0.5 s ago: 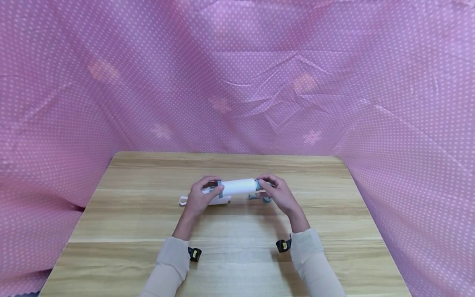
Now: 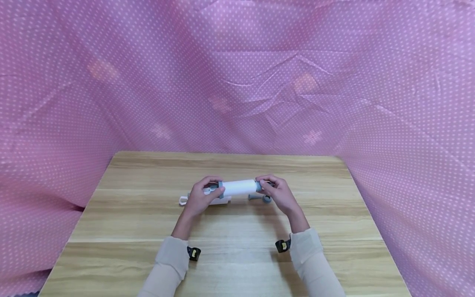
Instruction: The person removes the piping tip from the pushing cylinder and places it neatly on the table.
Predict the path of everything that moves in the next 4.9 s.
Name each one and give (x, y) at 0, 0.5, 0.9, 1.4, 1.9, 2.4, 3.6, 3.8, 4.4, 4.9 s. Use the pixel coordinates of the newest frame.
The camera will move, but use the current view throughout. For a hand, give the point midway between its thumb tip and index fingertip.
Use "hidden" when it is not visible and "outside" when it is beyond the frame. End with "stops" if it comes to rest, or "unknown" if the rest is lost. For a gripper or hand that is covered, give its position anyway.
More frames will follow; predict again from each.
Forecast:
white piping syringe cylinder: (234, 188) (232, 189) (229, 185) (229, 187) (230, 187) (232, 186) (216, 178) (215, 178) (213, 177) (211, 178)
left hand: (220, 184) (218, 185) (217, 182) (216, 182) (217, 182) (217, 182) (203, 173) (203, 172) (200, 172) (198, 173)

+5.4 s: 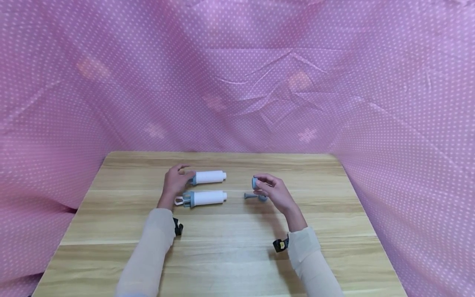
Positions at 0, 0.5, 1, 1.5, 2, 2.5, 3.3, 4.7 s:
blue-gray screw ring: (255, 183) (254, 181) (252, 179) (248, 178) (244, 180) (243, 183) (240, 180) (243, 184)
long blue-gray piping tip: (262, 183) (261, 181) (260, 180) (256, 179) (252, 181) (251, 183) stops
left hand: (189, 168) (197, 163) (220, 170) (235, 174) (239, 178) (238, 179) (235, 178) (238, 183)
right hand: (252, 180) (251, 177) (250, 176) (245, 176) (242, 179) (240, 181) (243, 184) (247, 182)

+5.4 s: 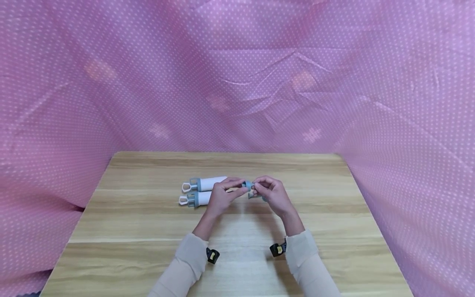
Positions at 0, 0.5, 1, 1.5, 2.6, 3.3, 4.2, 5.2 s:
blue-gray screw ring: (249, 185) (249, 186) (249, 186) (248, 185) (248, 184) (248, 185) (254, 184) (265, 184)
long blue-gray piping tip: (252, 185) (250, 185) (246, 186) (244, 185) stops
right hand: (250, 184) (249, 185) (249, 185) (247, 184) (244, 184) (244, 183) (250, 181) (262, 183)

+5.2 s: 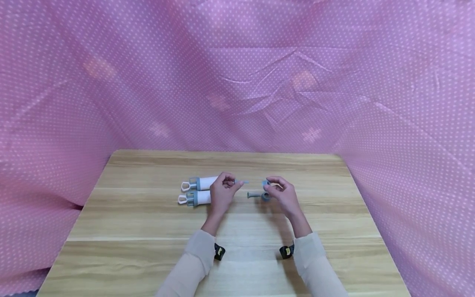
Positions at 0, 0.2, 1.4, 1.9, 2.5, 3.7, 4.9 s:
long blue-gray piping tip: (241, 182) (242, 183) (250, 176) (251, 175) (251, 179) stops
left hand: (236, 180) (237, 180) (244, 174) stops

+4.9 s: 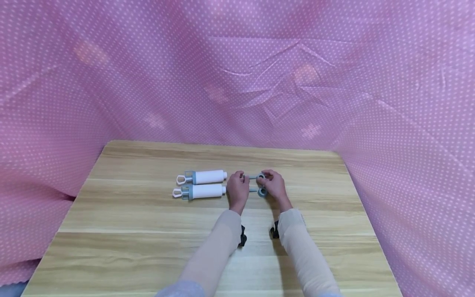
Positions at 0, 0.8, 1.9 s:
left hand: (243, 173) (242, 170) (219, 165)

